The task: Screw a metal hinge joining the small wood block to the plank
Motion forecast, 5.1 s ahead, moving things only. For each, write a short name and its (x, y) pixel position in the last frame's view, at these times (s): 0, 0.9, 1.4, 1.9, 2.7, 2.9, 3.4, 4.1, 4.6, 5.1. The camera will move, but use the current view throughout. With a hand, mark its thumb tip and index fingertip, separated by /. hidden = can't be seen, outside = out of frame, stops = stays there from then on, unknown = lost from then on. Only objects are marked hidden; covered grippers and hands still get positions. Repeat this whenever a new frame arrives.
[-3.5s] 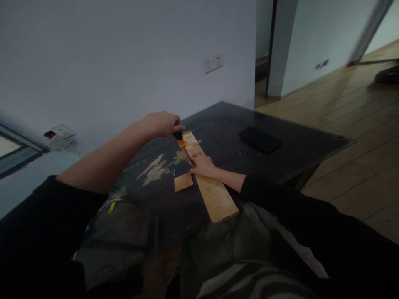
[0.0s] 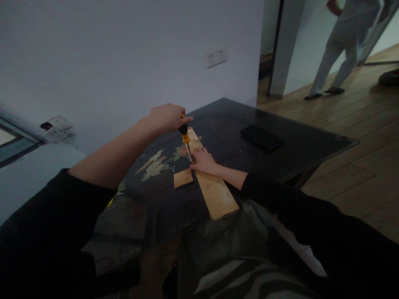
yellow and black screwdriver: (185, 136) (185, 136) (185, 136) (181, 138) (179, 137) (179, 137) (178, 135) (159, 140) (145, 130) (196, 147)
left hand: (192, 120)/(183, 118) (189, 123)/(183, 120) (189, 124)/(183, 120) (186, 123)/(181, 119) (187, 122)/(181, 119) (187, 121)/(180, 118) (181, 117)/(174, 117) (179, 143)/(184, 135) (179, 151)/(182, 141) (180, 157)/(184, 154)
right hand: (189, 167)/(191, 160) (189, 167)/(191, 159) (190, 167)/(192, 159) (191, 164)/(192, 158) (195, 166)/(192, 164) (195, 165)/(192, 163) (196, 165)/(193, 162) (185, 136)/(183, 145) (192, 132)/(193, 130) (208, 148)/(210, 142)

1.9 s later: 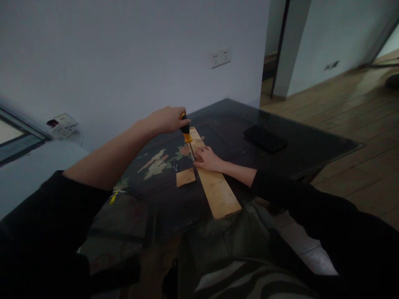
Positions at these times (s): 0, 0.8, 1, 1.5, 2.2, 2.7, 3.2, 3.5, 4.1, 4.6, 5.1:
yellow and black screwdriver: (187, 136) (186, 136) (186, 136) (185, 134) (185, 138) (197, 130) (213, 145) stops
left hand: (190, 122)/(184, 118) (190, 121)/(184, 118) (191, 121)/(184, 118) (184, 117)/(178, 116) (182, 143)/(187, 135) (182, 151)/(185, 140) (182, 156)/(186, 154) (185, 158)/(188, 156) (185, 154)/(188, 154) (188, 154)/(189, 157) (190, 154)/(190, 158)
right hand: (193, 164)/(194, 158) (198, 165)/(194, 164) (198, 165)/(195, 163) (198, 164)/(195, 162) (188, 135)/(186, 145) (195, 132)/(196, 130) (210, 148)/(212, 142) (210, 151)/(213, 145) (211, 150)/(213, 144) (209, 141)/(213, 137) (200, 143)/(200, 142)

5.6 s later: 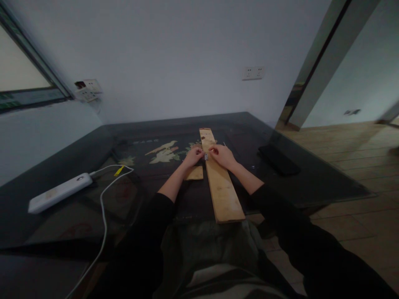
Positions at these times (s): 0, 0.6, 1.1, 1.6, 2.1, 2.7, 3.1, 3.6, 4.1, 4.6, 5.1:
small wood block: (195, 174) (195, 174) (195, 174) (195, 174) (195, 174) (195, 174) (195, 174) (197, 173) (196, 171) (190, 164) (194, 160)
left hand: (205, 153)/(203, 155) (200, 153)/(202, 152) (196, 152)/(199, 149) (184, 158)/(183, 158) (178, 160)/(180, 160) (174, 158)/(175, 159) (190, 165)/(190, 161) (198, 183)/(198, 168) (196, 175)/(198, 164) (189, 159)/(189, 158) (189, 156)/(189, 153)
right hand: (211, 152)/(209, 152) (204, 157)/(203, 153) (200, 161)/(201, 156) stops

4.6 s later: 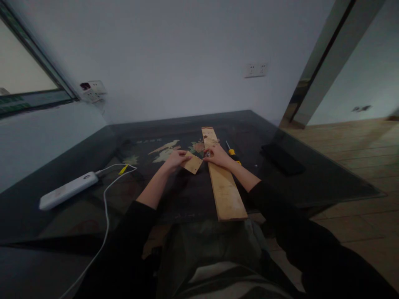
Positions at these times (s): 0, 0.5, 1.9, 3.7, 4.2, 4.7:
small wood block: (193, 163) (196, 159) (196, 156) hidden (197, 157) (198, 157)
small metal screw: hidden hidden hidden hidden (189, 134) (204, 149)

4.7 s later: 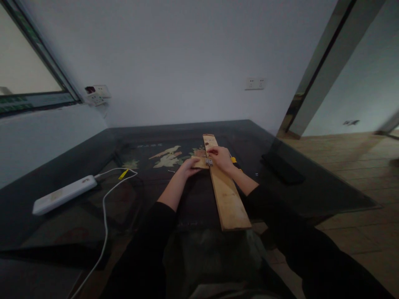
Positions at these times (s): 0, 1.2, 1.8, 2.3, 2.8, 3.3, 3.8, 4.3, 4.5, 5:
yellow and black screwdriver: (234, 160) (234, 160) (235, 155) (225, 134) (235, 143) stops
right hand: (210, 154)/(206, 153) (231, 158)/(232, 154) (237, 161)/(236, 154) (236, 135)/(238, 131) (247, 133)/(249, 134) (245, 135)/(248, 135) (244, 135)/(248, 136) (243, 136)/(246, 133) (240, 139)/(244, 134) (243, 137)/(247, 133)

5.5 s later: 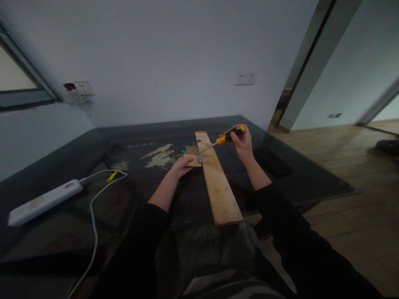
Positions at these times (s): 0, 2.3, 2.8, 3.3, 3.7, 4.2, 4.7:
yellow and black screwdriver: (222, 140) (201, 131) (200, 132) (200, 131) (199, 132) (198, 128) (206, 129)
right hand: (231, 132)/(234, 129) (195, 121)/(199, 116) (193, 128)/(196, 123) (192, 121)/(197, 118) (191, 125)/(193, 119) (193, 123)/(195, 115) (205, 121)/(204, 117)

